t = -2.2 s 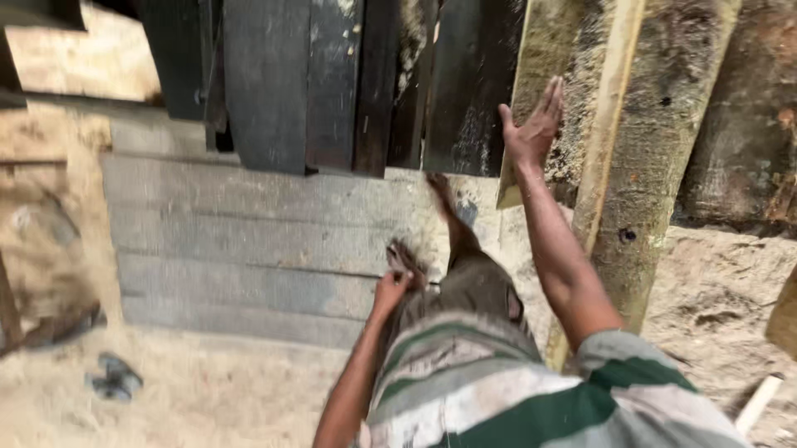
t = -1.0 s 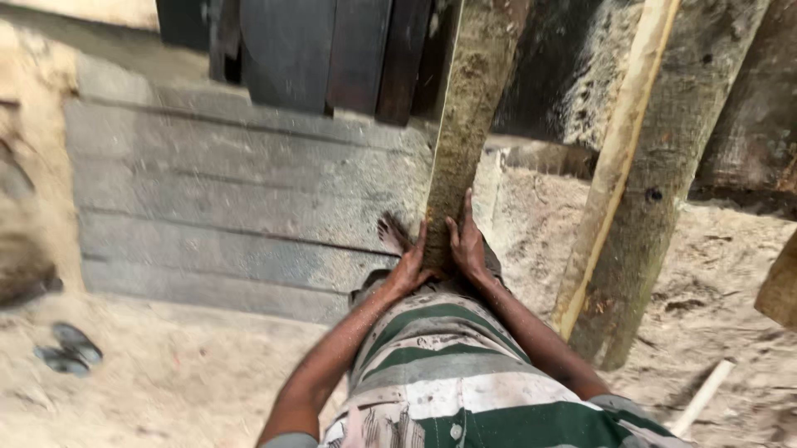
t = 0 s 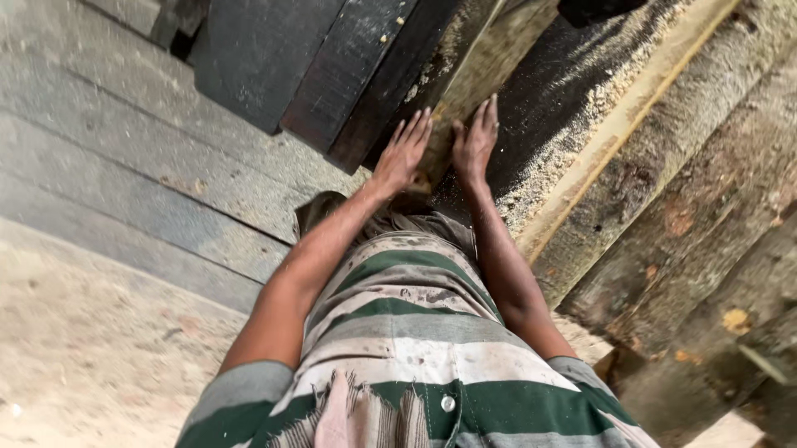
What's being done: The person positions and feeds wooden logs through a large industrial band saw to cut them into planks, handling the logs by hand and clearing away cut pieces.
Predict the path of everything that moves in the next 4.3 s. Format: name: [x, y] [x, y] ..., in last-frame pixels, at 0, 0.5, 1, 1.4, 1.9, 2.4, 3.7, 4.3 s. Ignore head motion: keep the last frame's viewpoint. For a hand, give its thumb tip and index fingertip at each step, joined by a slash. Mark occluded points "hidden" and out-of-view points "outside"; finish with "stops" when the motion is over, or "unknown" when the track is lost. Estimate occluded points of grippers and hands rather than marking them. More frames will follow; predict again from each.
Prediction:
narrow bark-covered wood slab: [479, 81] [513, 62] [494, 108] [480, 143] [462, 185] [325, 227] [387, 42] hidden
left hand: [417, 172]/[425, 118] [484, 93]/[461, 45] [360, 188]/[352, 162] [288, 243]/[279, 240] [315, 276]/[308, 258] [252, 361]/[245, 343] [335, 68]/[359, 48] [289, 237]/[290, 222]
right hand: [456, 121]/[486, 99] [494, 100]/[516, 75] outside [485, 152]/[518, 133] [433, 169]/[488, 176] [291, 279]/[321, 262] [414, 150]/[453, 132] [389, 281]/[419, 291]

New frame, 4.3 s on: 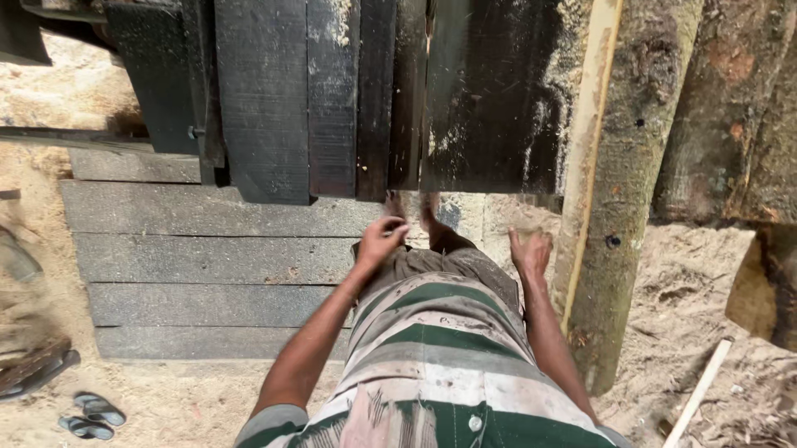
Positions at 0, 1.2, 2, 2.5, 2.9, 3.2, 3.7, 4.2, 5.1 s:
long narrow black plank: [375, 93] [357, 190] outside stops
flat metal file: hidden hidden hidden outside [223, 71] [191, 146] [186, 280] [130, 206] [156, 181]
left hand: [406, 225]/[401, 213] [378, 272]/[356, 255] [265, 128]/[253, 123] [204, 42]/[192, 34] [232, 122]/[215, 88] [196, 187]/[189, 162] [200, 290]/[204, 285] [156, 232]/[158, 224] [169, 202]/[178, 195]
right hand: [507, 224]/[540, 221] [423, 182]/[423, 158] [359, 127]/[371, 98] [394, 177]/[393, 176] [305, 176]/[307, 163] [150, 10]/outside outside outside outside

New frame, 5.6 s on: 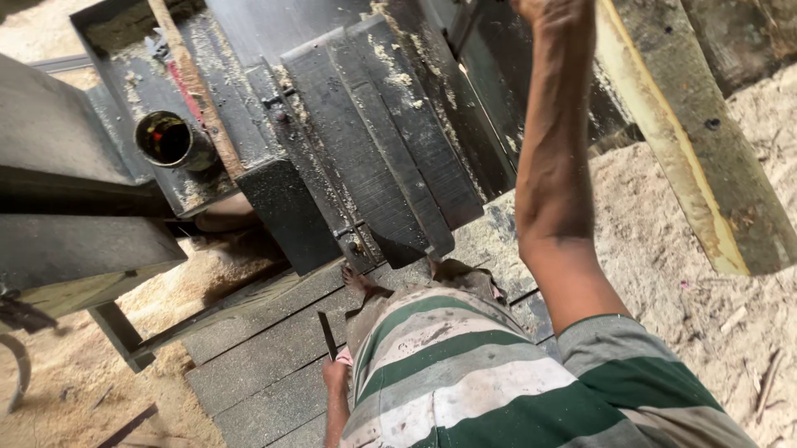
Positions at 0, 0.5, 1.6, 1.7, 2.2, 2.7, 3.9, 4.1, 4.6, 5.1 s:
flat metal file: [327, 336] [307, 337] [287, 293] [275, 292] [241, 252] [234, 213] hidden hidden [196, 221] [373, 23]
oil-stained swab stick: [554, 11] [559, 40] [437, 88] [352, 109] [200, 114] [229, 99] stops
left hand: [342, 351]/[337, 345] [332, 347]/[336, 345] [305, 305]/[314, 315] [291, 306]/[296, 310] [264, 270]/[263, 268] [246, 211]/[249, 222] [252, 198]/[250, 201] [257, 193]/[243, 187] [211, 226]/[219, 223] [373, 62]/[361, 41]

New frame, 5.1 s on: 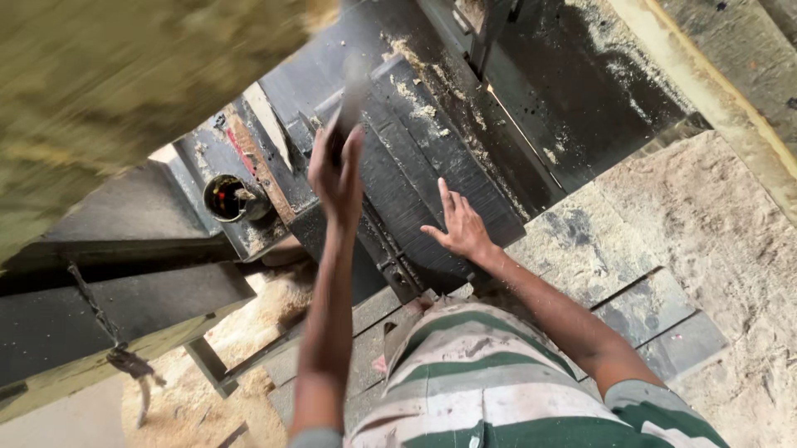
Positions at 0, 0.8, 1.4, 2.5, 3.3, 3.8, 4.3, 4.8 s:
flat metal file: [349, 106] hidden hidden hidden [381, 182] hidden hidden hidden
thick knotted log with a sawn edge: [729, 75] [729, 75] [729, 75] [729, 75] [729, 75] [729, 75] outside outside
left hand: [351, 141]/[343, 121] [441, 14]/outside [428, 18]/outside [405, 6]/[388, 3] [410, 210]/[393, 208] [476, 277]/[449, 269] [682, 303]/[676, 284] [749, 305]/[736, 311]
right hand: [421, 230]/[447, 178] [423, 227]/[439, 182] [422, 231]/[436, 186] [423, 225]/[435, 178] [458, 196]/[477, 154] [617, 254]/[622, 225] outside outside

